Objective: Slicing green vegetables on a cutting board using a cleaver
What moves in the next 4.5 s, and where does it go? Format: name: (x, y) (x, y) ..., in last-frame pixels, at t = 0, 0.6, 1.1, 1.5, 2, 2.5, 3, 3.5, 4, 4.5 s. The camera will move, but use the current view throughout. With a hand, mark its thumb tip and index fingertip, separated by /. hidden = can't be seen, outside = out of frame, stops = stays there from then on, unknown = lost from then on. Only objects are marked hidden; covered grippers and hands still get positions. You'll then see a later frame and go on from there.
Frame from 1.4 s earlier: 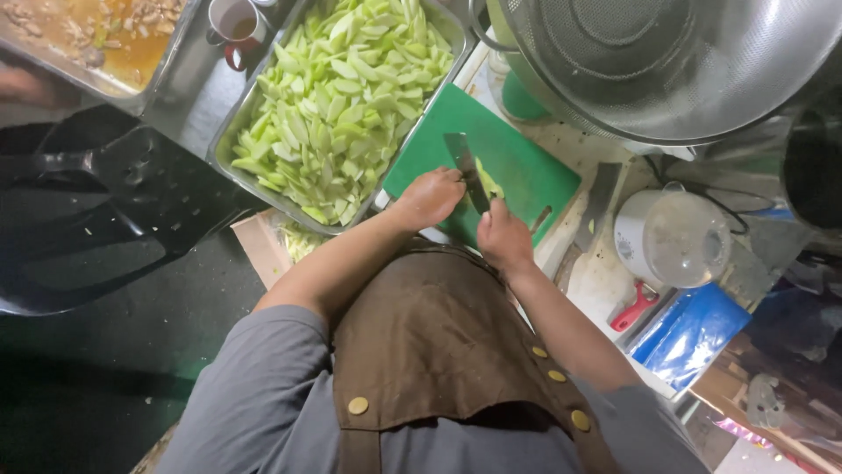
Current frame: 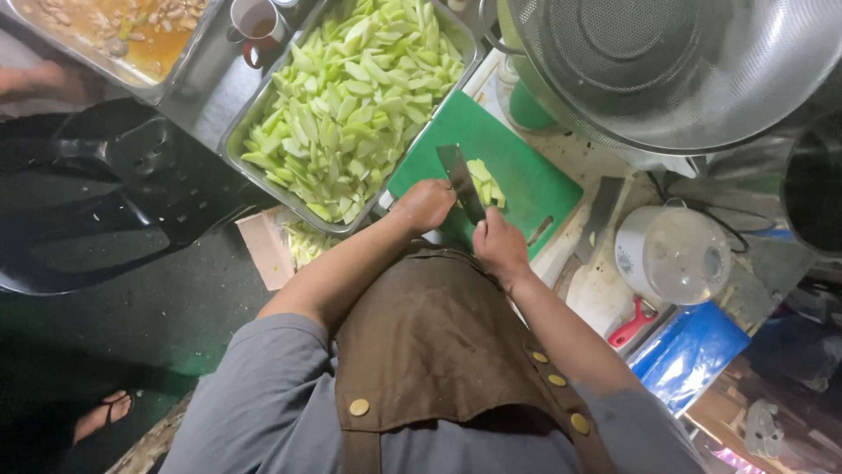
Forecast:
cleaver with wooden handle: (464, 188) (453, 192) (490, 203) (488, 229) (526, 224) (449, 174) (401, 70) (450, 125) (455, 138) (452, 142)
small bunch of green vegetable slices: (485, 183) (485, 183) (480, 194) (484, 184) (478, 180) (435, 149) hidden hidden hidden hidden
left hand: (450, 204)/(445, 207) (444, 209)/(442, 209) (452, 188)/(445, 153) (485, 194)/(485, 159) (462, 216)/(473, 160) (425, 172)/(445, 120) (377, 104)/(366, 58) (381, 135)/(382, 90) (386, 156)/(403, 140) (377, 156)/(393, 137)
right hand: (477, 223)/(484, 223) (469, 223)/(477, 221) (499, 249)/(510, 236) (499, 268)/(513, 256) (505, 255)/(512, 249) (444, 200)/(441, 194) (398, 107)/(403, 92) (450, 164)/(454, 153) (454, 175)/(459, 166) (458, 180)/(461, 167)

